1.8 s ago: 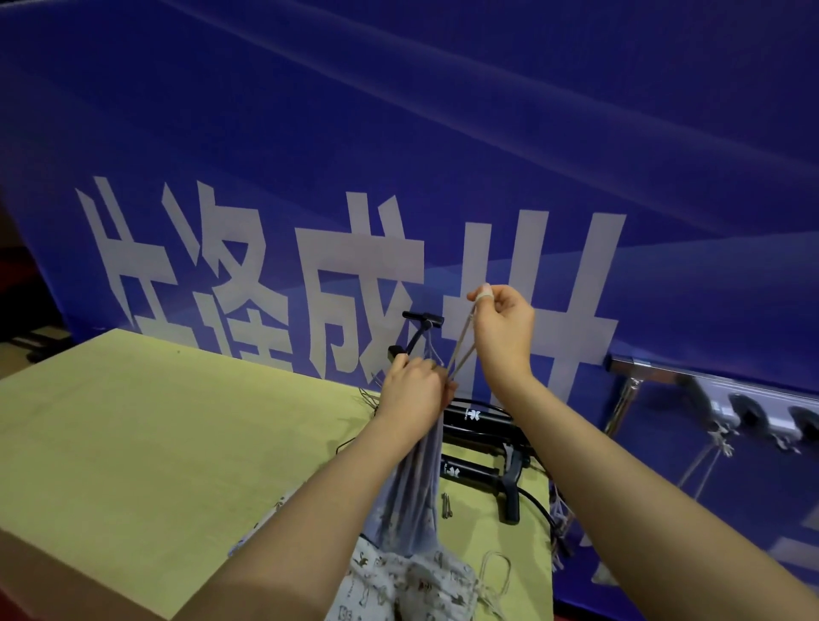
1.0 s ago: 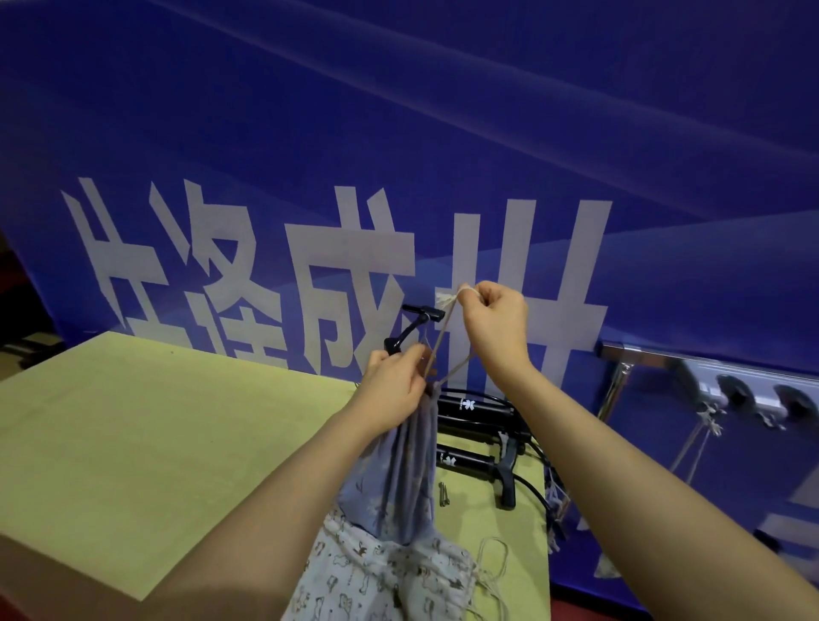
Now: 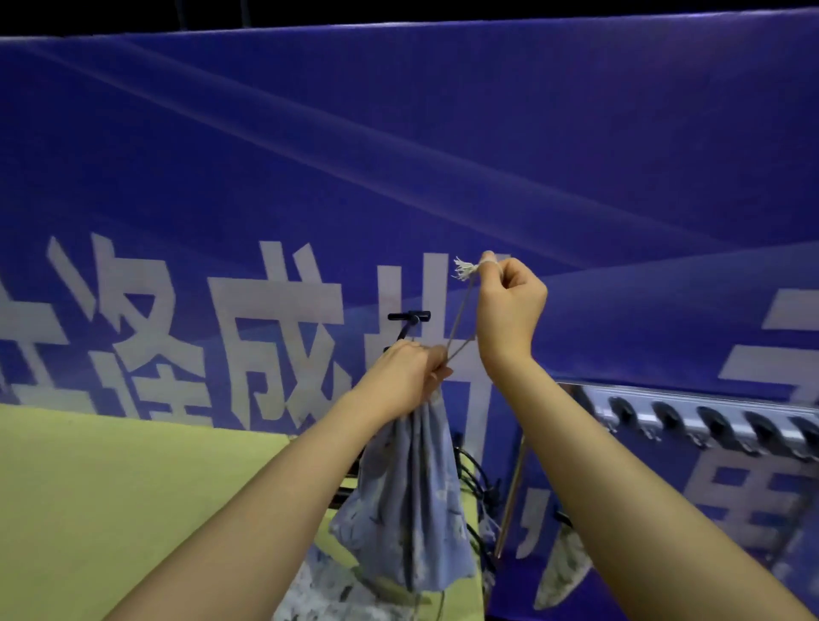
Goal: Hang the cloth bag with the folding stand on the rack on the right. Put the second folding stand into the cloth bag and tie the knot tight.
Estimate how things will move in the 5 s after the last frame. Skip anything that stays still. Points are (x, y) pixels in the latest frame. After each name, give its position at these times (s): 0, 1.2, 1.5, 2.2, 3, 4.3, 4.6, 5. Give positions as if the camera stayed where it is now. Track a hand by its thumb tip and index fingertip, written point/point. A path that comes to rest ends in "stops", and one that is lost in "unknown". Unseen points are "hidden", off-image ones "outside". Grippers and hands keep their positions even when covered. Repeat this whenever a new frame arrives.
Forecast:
blue cloth drawstring bag: (409, 499) (693, 586) (682, 574) (638, 596) (610, 554) stops
black hand pump (folding stand): (406, 339) (736, 503) (723, 525) (641, 560) (646, 509) stops
white animal-print drawstring bag: (335, 595) (335, 595) (335, 595) (335, 595) (335, 595) outside outside (323, 619)
left hand: (446, 359)/(436, 362) (741, 490)/(735, 482) (743, 489)/(731, 501) (636, 450)/(652, 460) (559, 460)/(564, 468) (363, 577)/(349, 538) (353, 558)/(345, 517) (312, 537)/(316, 513)
right hand: (490, 254)/(493, 293) (765, 428)/(749, 421) (728, 447)/(714, 440) (664, 440)/(656, 449) (582, 455)/(592, 466) (354, 523)/(360, 534) (354, 518)/(337, 522) (336, 526)/(335, 518)

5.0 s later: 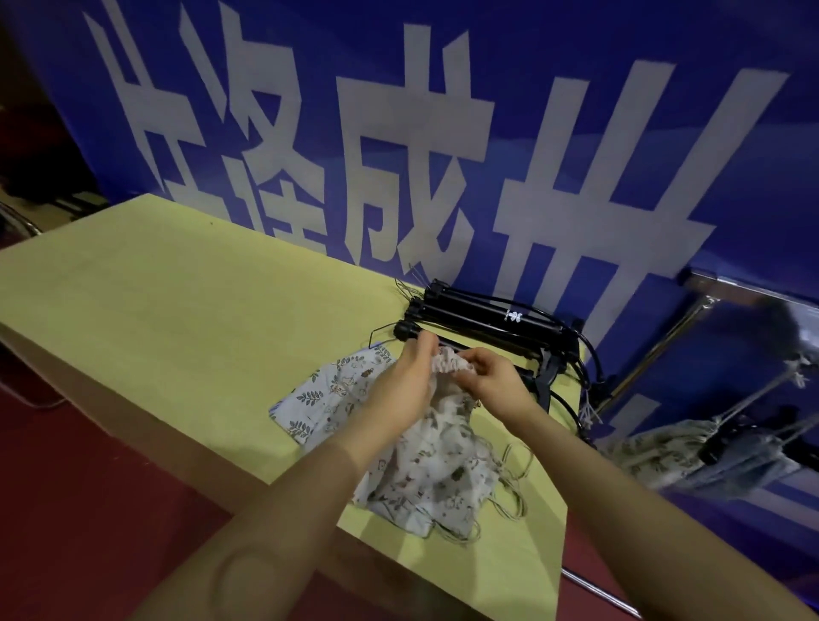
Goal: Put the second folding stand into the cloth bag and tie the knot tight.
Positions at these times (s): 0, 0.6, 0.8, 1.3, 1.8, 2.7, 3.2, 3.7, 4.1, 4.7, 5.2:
white animal-print drawstring bag: (429, 442) (419, 452) (420, 464) (419, 484) (415, 481) (401, 424) (399, 460) (403, 454) (402, 432) (407, 421) (402, 417)
black hand pump (folding stand): (463, 350) (463, 350) (463, 350) (463, 350) (463, 350) (463, 350) (466, 356) (469, 352) (487, 324) (500, 328) (511, 319)
left hand: (429, 372)/(436, 352) (399, 375)/(423, 350) (413, 371)/(420, 357) (432, 366)/(436, 361) (434, 366)/(452, 355) (425, 323)/(434, 304) (428, 333)/(428, 333) (424, 327)/(421, 321) (414, 318)/(410, 311) (429, 314)/(451, 273) (428, 312)/(457, 272)
right hand: (450, 370)/(450, 362) (451, 370)/(449, 366) (480, 348)/(469, 365) (478, 400)/(487, 401) (485, 380)/(490, 379) (465, 332)/(458, 327) (462, 356)/(469, 340) (456, 355)/(461, 335) (470, 323)/(480, 301) (473, 319)/(480, 288) (461, 283)/(482, 283)

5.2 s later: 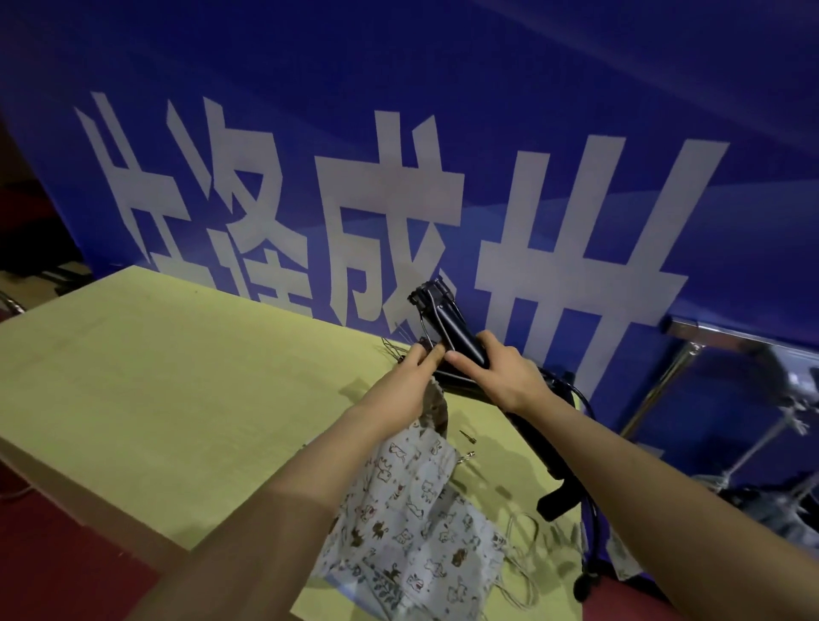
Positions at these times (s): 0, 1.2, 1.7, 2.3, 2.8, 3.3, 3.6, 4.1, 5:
white animal-print drawstring bag: (397, 487) (376, 462) (389, 478) (392, 478) (391, 465) (382, 454) (409, 424) (395, 428) (399, 418)
black hand pump (folding stand): (499, 384) (488, 406) (510, 392) (502, 379) (434, 285) (401, 271) (398, 279) (427, 303) (393, 333)
left hand: (415, 382)/(441, 339) (368, 361)/(392, 354) (413, 400)/(440, 350) (432, 401)/(418, 370) (414, 357)/(390, 348) (394, 354)/(371, 348) (398, 356)/(374, 350) (394, 363)/(376, 340) (383, 342)/(380, 313)
right hand: (445, 353)/(467, 348) (440, 399)/(448, 395) (430, 416)/(461, 393) (439, 399)/(436, 371) (436, 382)/(439, 383) (415, 387)/(417, 390) (432, 326)/(421, 317) (404, 330)/(405, 321) (399, 361)/(403, 342)

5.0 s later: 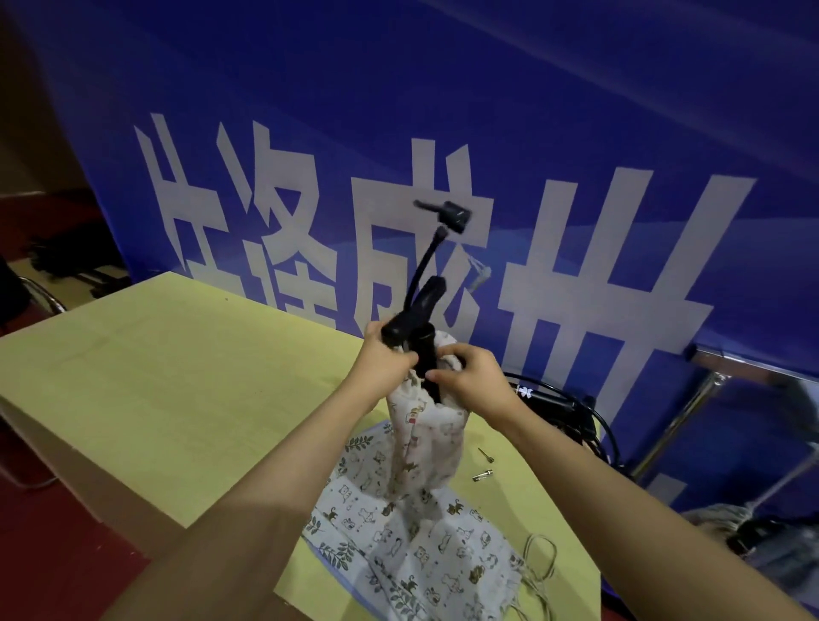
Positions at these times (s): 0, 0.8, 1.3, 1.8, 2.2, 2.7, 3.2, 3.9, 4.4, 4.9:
white animal-print drawstring bag: (425, 429) (435, 429) (439, 442) (457, 433) (458, 430) (465, 433) (457, 427) (457, 437) stops
black hand pump (folding stand): (422, 346) (423, 343) (445, 354) (453, 345) (457, 353) (469, 366) (456, 313) (444, 317) (427, 315) (437, 313)
left hand: (412, 354)/(410, 327) (421, 350)/(427, 306) (434, 341)/(448, 321) (441, 340)/(450, 305) (471, 353)/(458, 345) (469, 360)/(483, 352) (516, 344)/(486, 347) (506, 338)/(500, 357) (489, 325)/(493, 344) (494, 335)/(491, 351)
right hand: (427, 373)/(430, 355) (480, 369)/(458, 356) (462, 390)/(453, 406) (469, 381)/(479, 380) (490, 360)/(487, 359) (517, 326)/(511, 318) (514, 284)/(508, 298) (501, 309)/(500, 287) (521, 311)/(519, 289) (527, 301)/(509, 303)

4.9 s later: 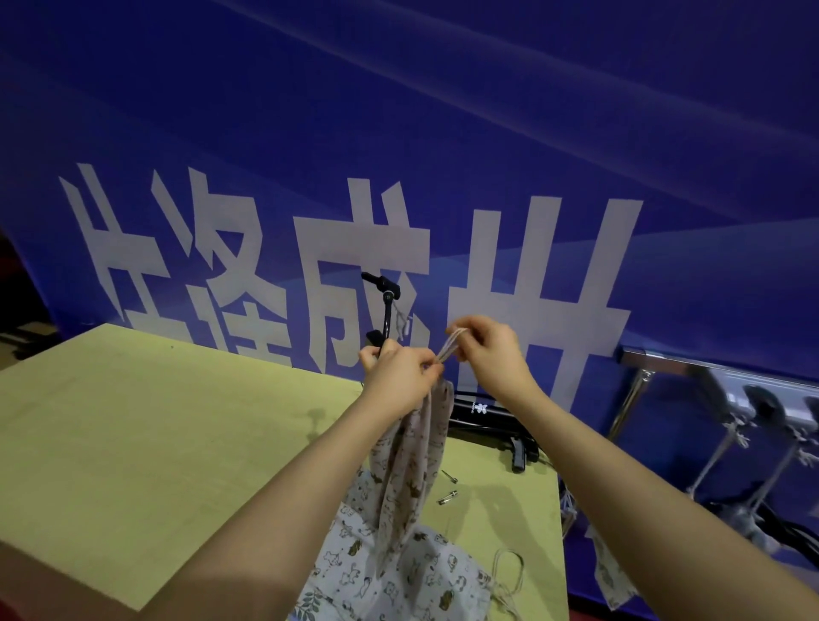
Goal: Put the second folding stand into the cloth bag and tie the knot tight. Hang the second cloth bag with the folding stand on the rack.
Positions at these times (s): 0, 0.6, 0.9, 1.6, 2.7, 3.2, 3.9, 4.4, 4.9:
white animal-print drawstring bag: (409, 461) (406, 465) (402, 469) (549, 477) outside outside outside (794, 620) (772, 601)
black hand pump (folding stand): (381, 342) (388, 340) (391, 338) (533, 308) outside outside outside outside (795, 534)
left hand: (437, 358)/(436, 373) (448, 364)/(442, 373) (431, 357)/(421, 373) (602, 328)/(580, 352) outside outside outside outside outside
right hand: (462, 323)/(447, 327) (442, 242)/(427, 249) (443, 243)/(437, 233) (670, 181)/(670, 175) outside outside outside outside outside

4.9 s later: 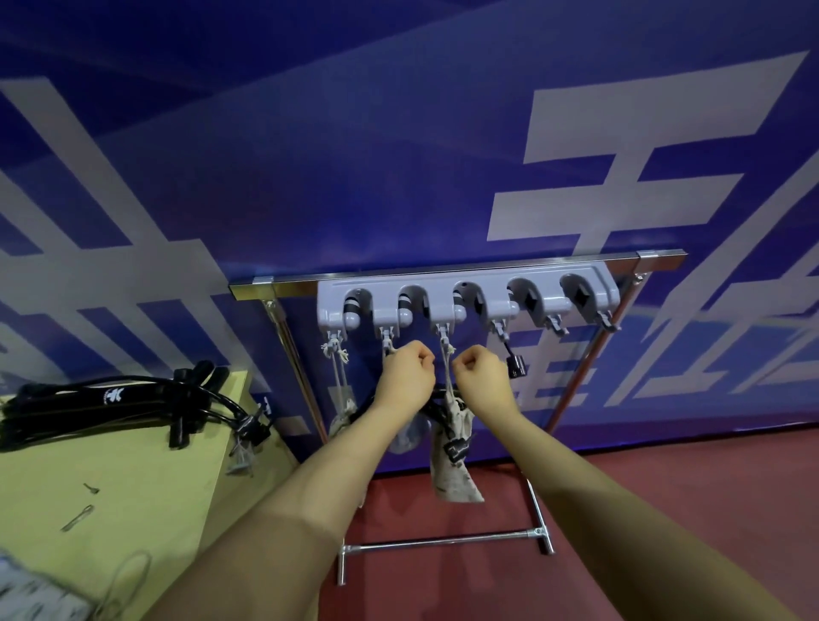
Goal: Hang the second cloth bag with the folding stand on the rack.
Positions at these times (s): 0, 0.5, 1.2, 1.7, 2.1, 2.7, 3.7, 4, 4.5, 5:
white animal-print drawstring bag: (36, 597) (36, 597) (36, 597) outside outside outside outside outside (27, 549) (34, 545)
small metal inflation needle: (91, 488) (91, 488) (91, 488) (91, 488) (91, 488) (91, 488) hidden hidden (104, 479) (70, 464)
left hand: (424, 357)/(434, 364) (278, 390)/(288, 396) outside outside outside outside outside outside outside outside
right hand: (460, 358)/(457, 371) (314, 393)/(310, 401) (24, 583)/(36, 573) outside outside outside outside outside (98, 482)/(101, 478) (71, 467)/(74, 468)

